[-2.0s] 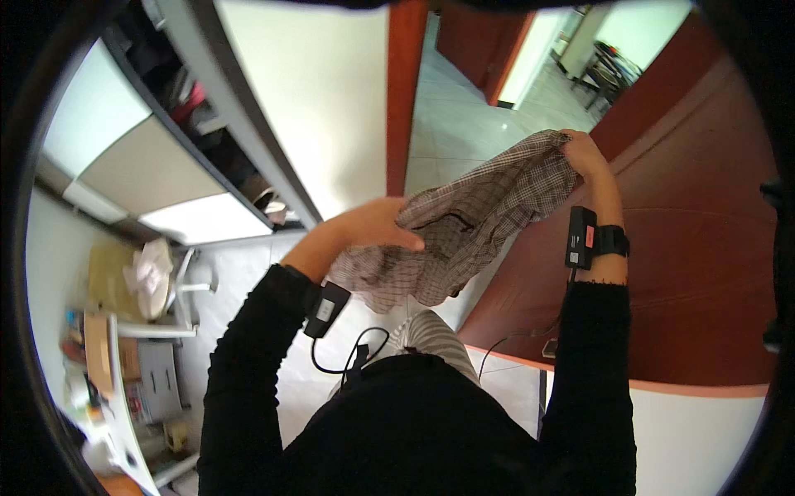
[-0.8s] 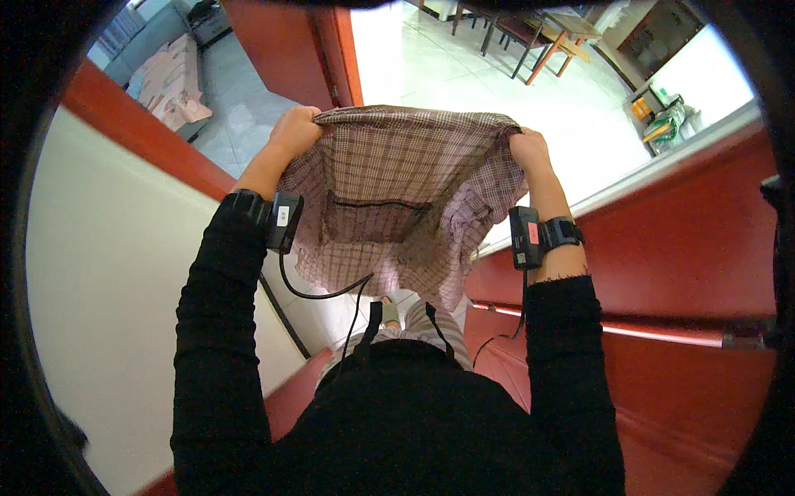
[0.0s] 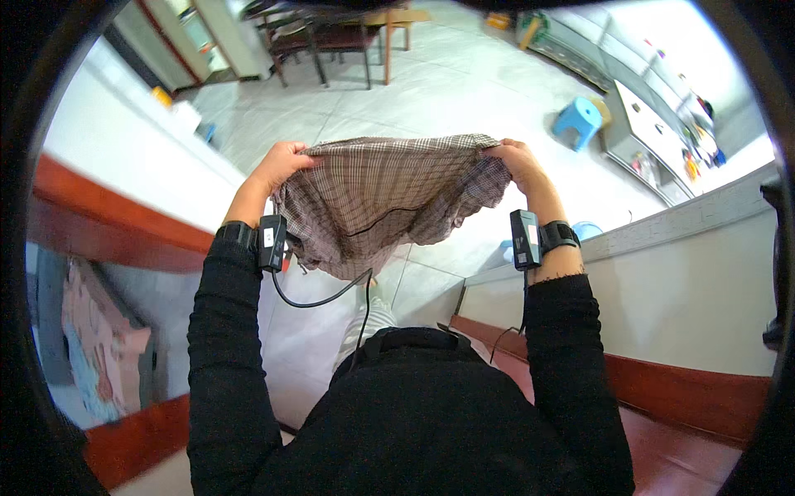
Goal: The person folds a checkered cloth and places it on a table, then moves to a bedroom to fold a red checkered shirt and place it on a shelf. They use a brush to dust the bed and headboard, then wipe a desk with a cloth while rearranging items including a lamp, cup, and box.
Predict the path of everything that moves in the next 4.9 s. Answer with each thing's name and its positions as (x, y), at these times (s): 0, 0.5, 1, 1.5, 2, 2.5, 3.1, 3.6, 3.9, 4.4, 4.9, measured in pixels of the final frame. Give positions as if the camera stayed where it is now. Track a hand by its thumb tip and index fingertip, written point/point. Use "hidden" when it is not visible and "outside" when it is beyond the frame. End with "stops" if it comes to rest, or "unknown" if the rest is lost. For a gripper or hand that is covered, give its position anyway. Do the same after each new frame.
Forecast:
brown checkered cloth: (388, 196) (415, 137) (496, 78) (570, 83) (661, 112) (683, 199) (712, 231) (739, 228) (733, 224) (738, 232) (730, 217)
left hand: (320, 165)/(320, 162) (352, 92)/(360, 88) (517, 28)/(525, 33) (565, 126)/(558, 98) (617, 142)/(616, 110) (676, 154)/(679, 160) (686, 206)/(680, 206) (727, 226)/(727, 239) (735, 221)/(734, 227) (740, 221)/(742, 227) (722, 204)/(722, 207)
right hand: (485, 152)/(486, 154) (514, 126)/(515, 132) (513, 47)/(520, 46) (588, 49)/(584, 50) (693, 96)/(688, 90) (693, 269)/(691, 265) (739, 249)/(737, 243) (754, 230)/(751, 223) (739, 231)/(737, 236) (730, 235)/(733, 241) (738, 222)/(736, 220)

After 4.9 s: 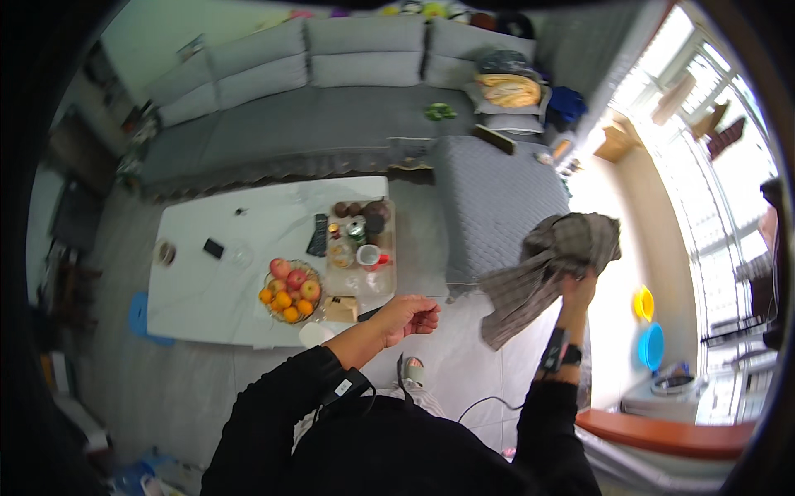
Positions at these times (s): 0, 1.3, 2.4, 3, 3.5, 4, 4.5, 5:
left hand: (432, 305)/(437, 312) (173, 446)/(174, 454) (92, 445)/(98, 449) (95, 474)/(95, 472) unknown
right hand: (593, 263)/(588, 254) (160, 433)/(161, 430) (62, 374)/(65, 371) unknown

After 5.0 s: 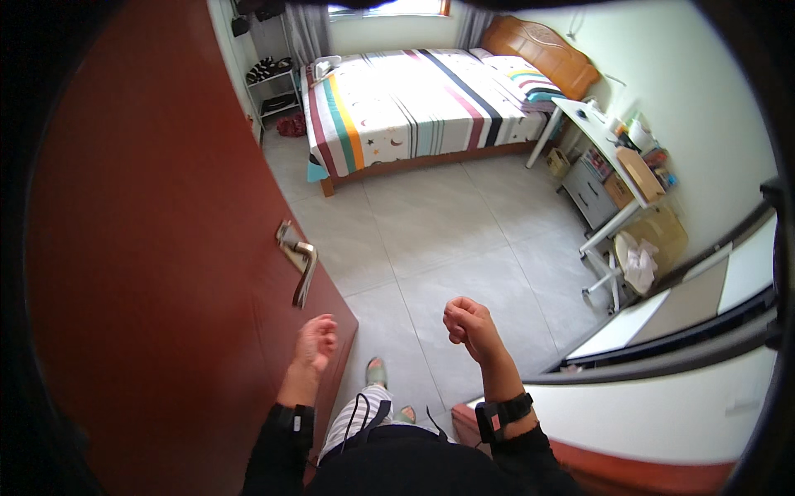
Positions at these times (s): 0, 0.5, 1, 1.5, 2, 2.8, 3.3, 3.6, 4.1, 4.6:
red checkered shirt: (292, 125) (292, 125) (292, 125) (292, 125) (292, 125) (292, 125) (292, 125) (292, 125) (295, 125) (271, 96)
left hand: (324, 319)/(328, 315) (408, 199)/(412, 202) (339, 178)/(341, 180) (267, 155)/(258, 167) (239, 120)/(232, 131) (291, 87)/(292, 93) (304, 101)/(304, 108) (292, 127)/(292, 132) (279, 139)/(281, 144) (263, 104)/(266, 111)
right hand: (451, 307)/(451, 313) (530, 224)/(530, 229) (433, 147)/(433, 150) (323, 114)/(316, 120) (282, 89)/(276, 96) (321, 84)/(327, 93) (326, 92)/(330, 97) (305, 114)/(304, 118) (303, 133)/(301, 136) (284, 100)/(282, 105)

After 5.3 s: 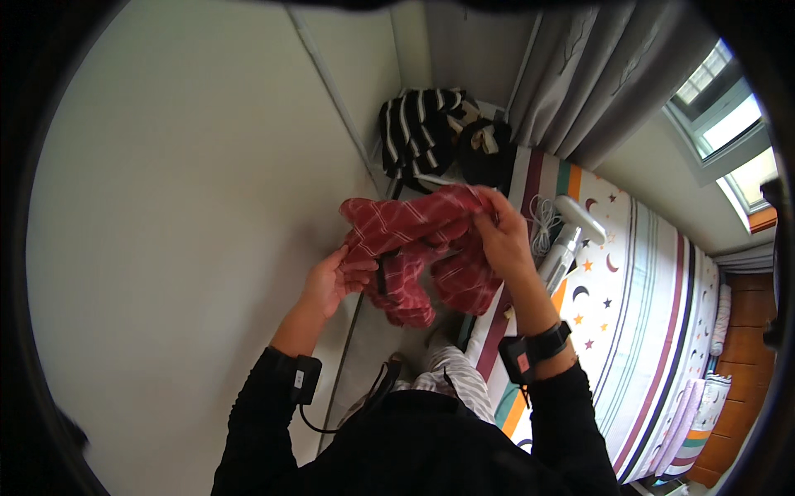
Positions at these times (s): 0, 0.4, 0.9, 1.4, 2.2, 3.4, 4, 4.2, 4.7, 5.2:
red checkered shirt: (422, 242) (382, 249) (421, 249) (516, 215) (390, 287) (424, 261) (426, 307) (422, 312) (396, 293) (419, 281)
left hand: (342, 245)/(364, 249) (315, 240)/(296, 212) (363, 233)/(375, 213) (419, 242)/(430, 237) (353, 238)/(362, 218) (351, 295)/(392, 272) (422, 226)/(432, 211) (419, 218)/(424, 198) (382, 239)/(393, 212) (396, 231)/(398, 205)
right hand: (471, 218)/(467, 196) (427, 165)/(402, 140) (481, 117)/(458, 99) (678, 107)/(655, 61) (440, 219)/(422, 204) (519, 80)/(513, 79) (444, 232)/(471, 195) (444, 254)/(465, 222) (431, 260)/(432, 220) (500, 194)/(499, 182)

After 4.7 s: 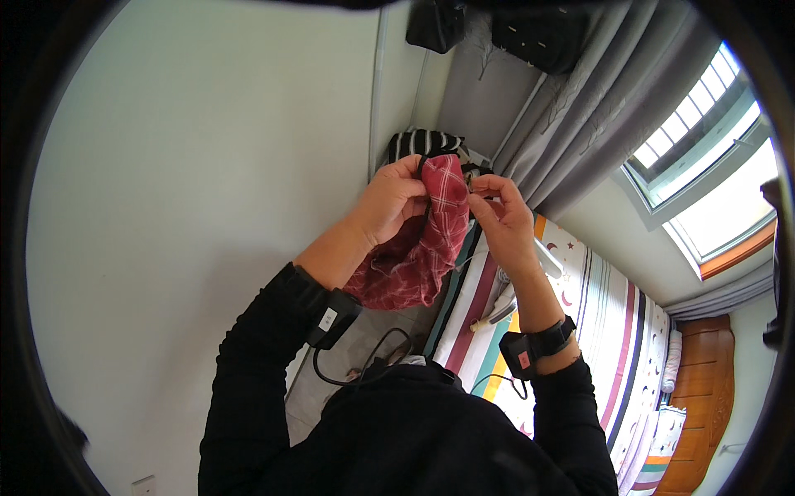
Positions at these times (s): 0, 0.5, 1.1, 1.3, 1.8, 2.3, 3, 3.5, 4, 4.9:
red checkered shirt: (420, 242) (438, 235) (499, 278) (517, 283) (451, 256) (448, 246) (455, 236) (477, 244) (476, 238) (459, 250)
left hand: (431, 186)/(444, 169) (441, 184)/(446, 168) (467, 279)/(477, 270) (446, 279)/(449, 278) (404, 189)/(407, 186) (394, 242)/(392, 227) (360, 185)/(365, 185) (451, 224)/(459, 215) (453, 198)/(460, 171) (448, 185)/(447, 183)
right hand: (462, 206)/(466, 182) (510, 173)/(512, 164) (601, 169)/(592, 162) (626, 189)/(620, 181) (531, 230)/(518, 226) (522, 172)/(507, 189) (599, 170)/(582, 174) (537, 151)/(523, 169) (540, 158)/(523, 174) (507, 188)/(497, 204)

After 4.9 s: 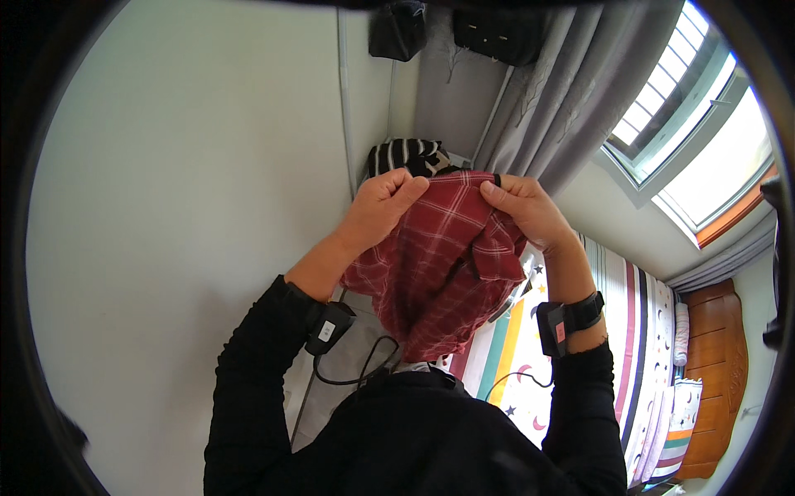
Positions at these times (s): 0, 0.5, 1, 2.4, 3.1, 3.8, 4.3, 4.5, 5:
red checkered shirt: (441, 254) (420, 254) (398, 232) (408, 259) (416, 251) (417, 227) (405, 235) (444, 290) (451, 366)
left hand: (422, 192)/(421, 189) (359, 172)/(358, 167) (325, 119)/(327, 124) (354, 180)/(340, 183) (423, 183)/(430, 155) (367, 152)/(377, 140) (342, 186)/(363, 169) (368, 316)/(397, 308) (418, 441)/(431, 435)
right hand: (480, 186)/(473, 203) (517, 184)/(517, 188) (514, 266)/(477, 251) (485, 227)/(497, 214) (421, 190)/(417, 176) (526, 218)/(525, 205) (518, 255)/(512, 246) (549, 274)/(543, 260) (437, 342)/(431, 331)

